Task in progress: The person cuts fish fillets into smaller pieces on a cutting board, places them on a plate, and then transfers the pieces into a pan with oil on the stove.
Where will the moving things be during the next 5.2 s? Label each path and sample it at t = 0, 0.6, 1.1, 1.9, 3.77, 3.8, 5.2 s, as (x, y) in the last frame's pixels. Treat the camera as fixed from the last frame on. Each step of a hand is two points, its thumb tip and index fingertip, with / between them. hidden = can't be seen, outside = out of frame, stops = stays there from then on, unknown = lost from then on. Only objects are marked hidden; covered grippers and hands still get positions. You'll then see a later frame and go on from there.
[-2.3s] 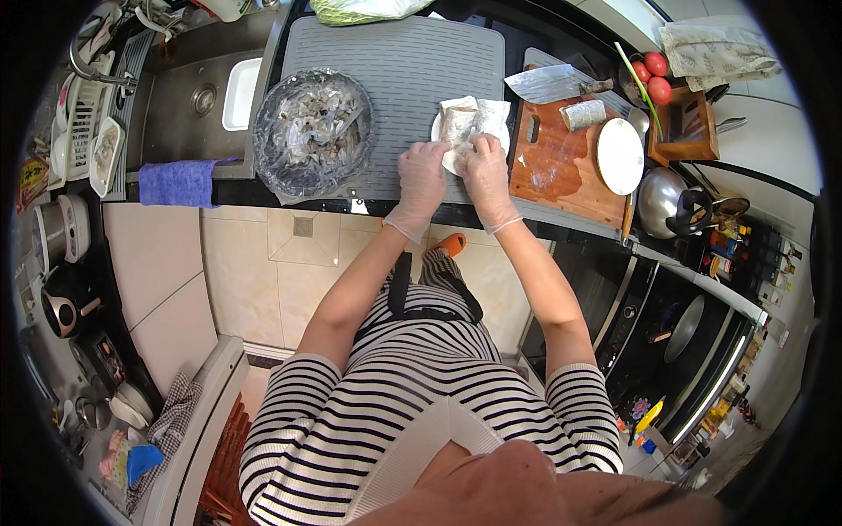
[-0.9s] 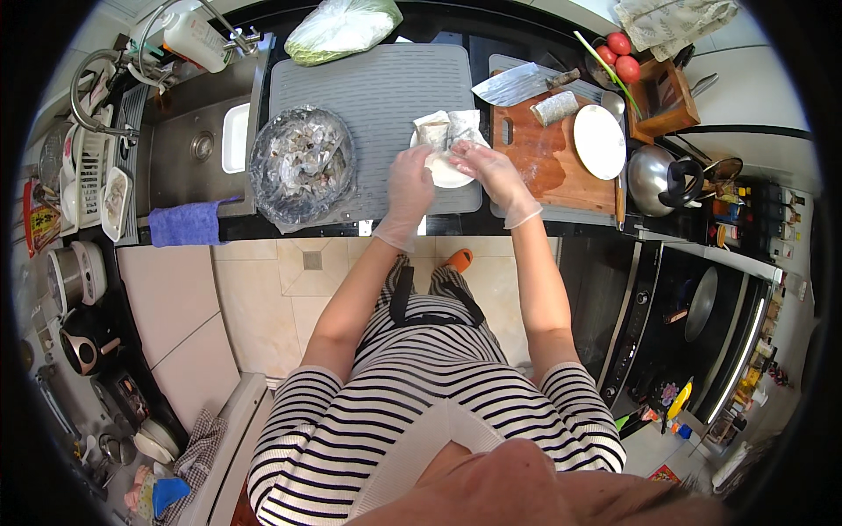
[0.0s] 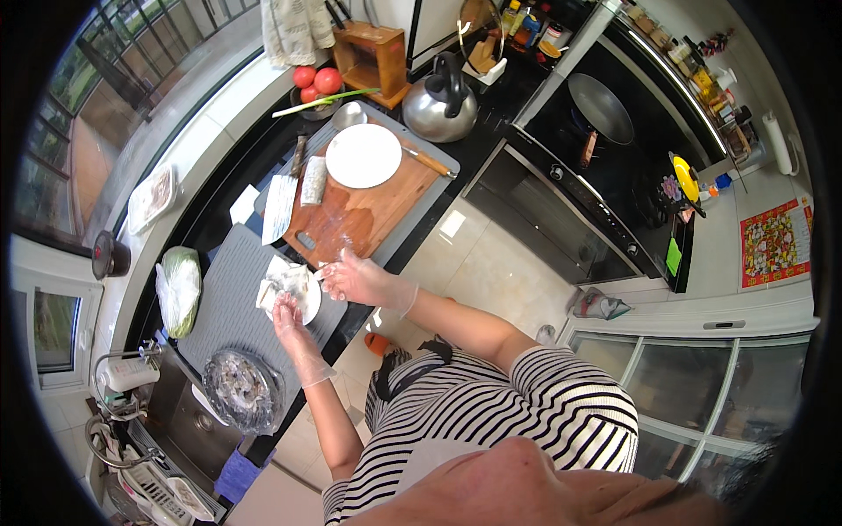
oil bottle with blue cap: hidden (546, 26) (546, 26) (524, 34) (642, 107) (641, 104) (652, 110)
left hand: (281, 305)/(280, 295) (382, 244)/(381, 231) (464, 166)/(465, 160) (489, 129)/(492, 127) (542, 151)/(543, 146) (541, 151)/(542, 146) (533, 160)/(532, 155)
right hand: (341, 248)/(319, 275) (514, 150)/(469, 160) (558, 64)/(547, 71) (527, 35)/(521, 47) (625, 98)/(640, 112) (623, 95)/(639, 108) (637, 91)/(651, 105)

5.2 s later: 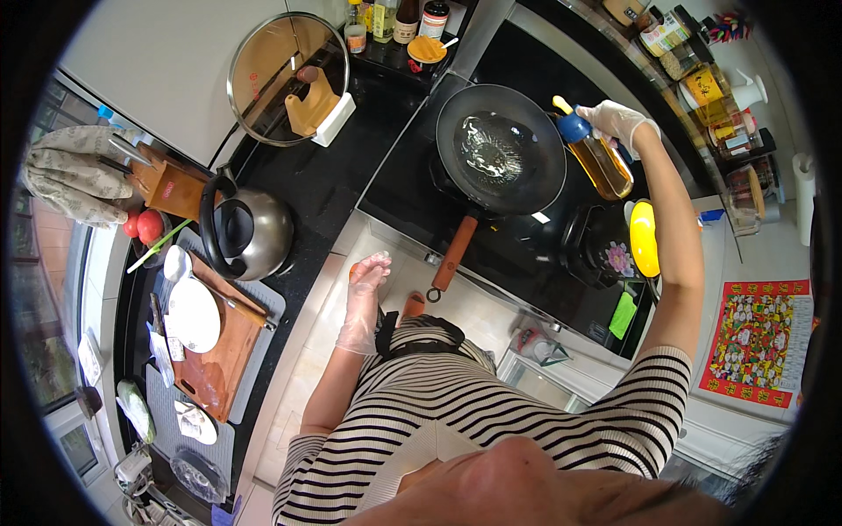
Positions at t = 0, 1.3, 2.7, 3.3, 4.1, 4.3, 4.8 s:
oil bottle with blue cap: (596, 156) (417, 34) (385, 35) stops
left hand: (381, 269)/(381, 257) (335, 234)/(341, 224) (361, 297)/(363, 289) (336, 317)/(337, 301) (346, 312)/(350, 299) (342, 317)/(346, 303) (344, 321)/(347, 310)
right hand: (576, 108)/(601, 135) (482, 22)/(471, 45) (527, 209)/(525, 199) (442, 230)/(440, 228) (466, 261)/(458, 251) (466, 252)/(459, 246) (471, 256)/(462, 245)

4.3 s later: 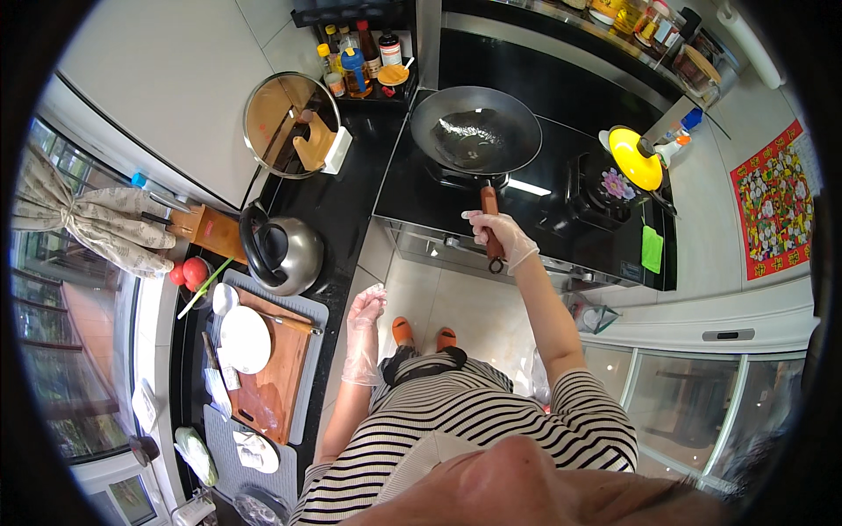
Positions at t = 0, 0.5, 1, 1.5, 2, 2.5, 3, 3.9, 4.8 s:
left hand: (378, 301)/(378, 288) (380, 305)/(381, 294) (383, 310)/(383, 297) (388, 311)/(387, 299) (389, 321)/(388, 308) (393, 344)/(391, 332) (382, 369)/(381, 359) (375, 405)/(374, 396) (378, 400)/(376, 392)
right hand: (472, 219)/(466, 217) (478, 221)/(468, 217) (471, 214)/(466, 210) (475, 220)/(468, 215) (457, 214)/(452, 209) (460, 199)/(453, 210) (459, 239)/(453, 258) (460, 221)/(456, 243) (461, 223)/(459, 245)

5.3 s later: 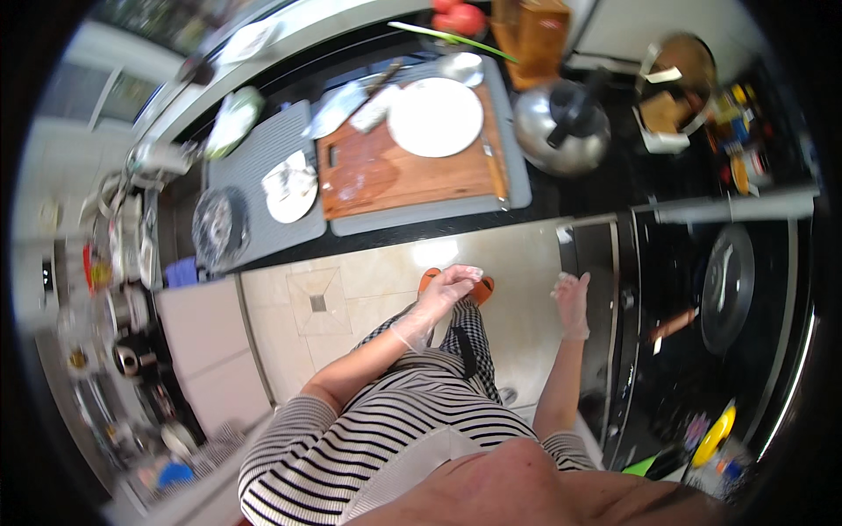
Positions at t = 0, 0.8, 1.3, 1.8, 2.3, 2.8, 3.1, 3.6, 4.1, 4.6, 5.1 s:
white plate with flour: (292, 193) (292, 193) (292, 193) (304, 194) (305, 195) (294, 199) (297, 192) (401, 204) (535, 274) (587, 287) (625, 254)
silver fish piece: (367, 117) (367, 117) (364, 122) (301, 183) (304, 191) (279, 187) (282, 189) (406, 208) (552, 289) (617, 306) (662, 265)
left hand: (472, 284)/(478, 272) (303, 232)/(302, 224) (302, 229)/(300, 219) (313, 221)/(312, 215) (318, 215)/(316, 213) (310, 220)/(305, 215) (314, 211)/(309, 202) (393, 223)/(388, 207) (503, 273)/(500, 253) (550, 281)/(549, 262) (585, 250)/(585, 233)
right hand: (585, 275)/(563, 276) (380, 172)/(377, 161) (378, 118)/(370, 111) (322, 179)/(313, 170) (327, 182)/(319, 181) (310, 186)/(300, 175) (309, 195)/(301, 189) (433, 193)/(440, 157) (562, 276)/(555, 245) (597, 295)/(608, 267) (646, 272)/(656, 251)

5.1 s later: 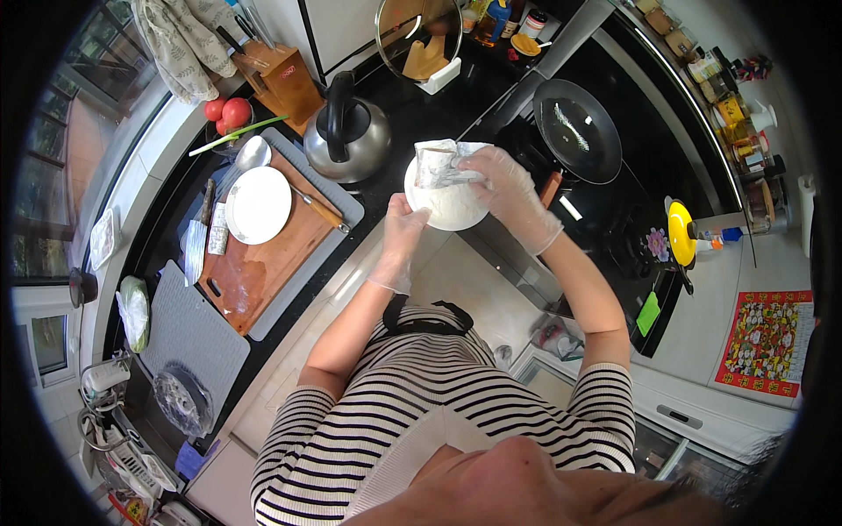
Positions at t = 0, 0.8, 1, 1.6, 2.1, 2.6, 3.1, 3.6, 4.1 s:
white plate with flour: (449, 188) (466, 160) (480, 155) (494, 157) (479, 166) (480, 161) stops
silver fish piece: (460, 175) (477, 158) (501, 143) (568, 136) (553, 135) (559, 140) stops
floured silver fish piece: (471, 151) (471, 151) (471, 151) (471, 151) (471, 151) (471, 151) (514, 128) (506, 130) (500, 140)
left hand: (426, 210)/(417, 198) (446, 178)/(437, 169) (459, 174)/(450, 166) (472, 177)/(462, 168) (458, 188)/(446, 179) (459, 181)/(449, 172) stops
right hand: (476, 186)/(467, 166) (489, 162)/(477, 150) (514, 156)/(511, 138) (575, 140)/(576, 137) (557, 135)/(559, 136) (553, 127)/(553, 121) (506, 143)/(512, 131) (499, 149)/(502, 134) (504, 150)/(501, 149)

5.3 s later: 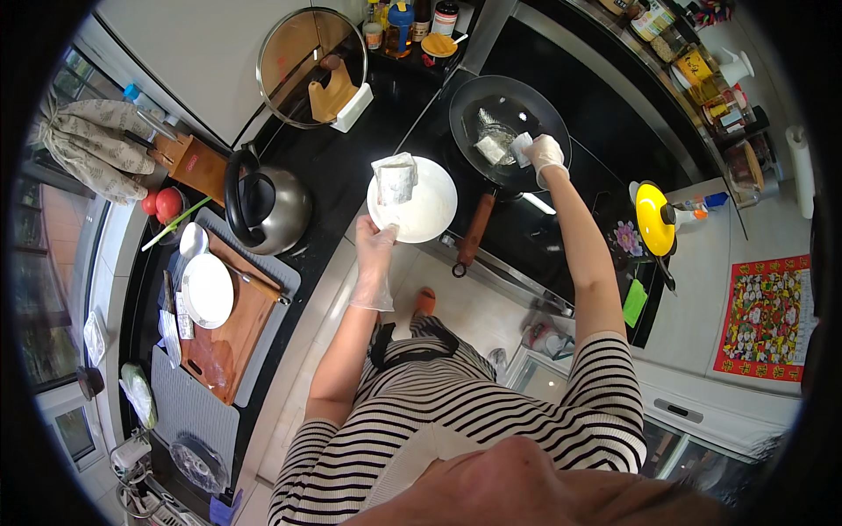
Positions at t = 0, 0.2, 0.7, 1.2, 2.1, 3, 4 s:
white plate with flour: (412, 200) (406, 202) (416, 196) (422, 195) (419, 192) (424, 184) (423, 182)
floured silver fish piece: (395, 183) (395, 183) (395, 183) (406, 184) (435, 171) (449, 166) (522, 140)
left hand: (393, 223)/(382, 217) (388, 225)/(377, 219) (396, 219)/(386, 211) (404, 217)/(394, 209) (402, 214)/(392, 207) (406, 208)/(395, 202) (406, 207)/(394, 201)
right hand: (521, 149)/(532, 145) (521, 152)/(528, 154) (507, 140)/(505, 138) (410, 190)/(401, 168) (447, 177)/(437, 164) (460, 168)/(456, 156) (550, 122)/(545, 118)

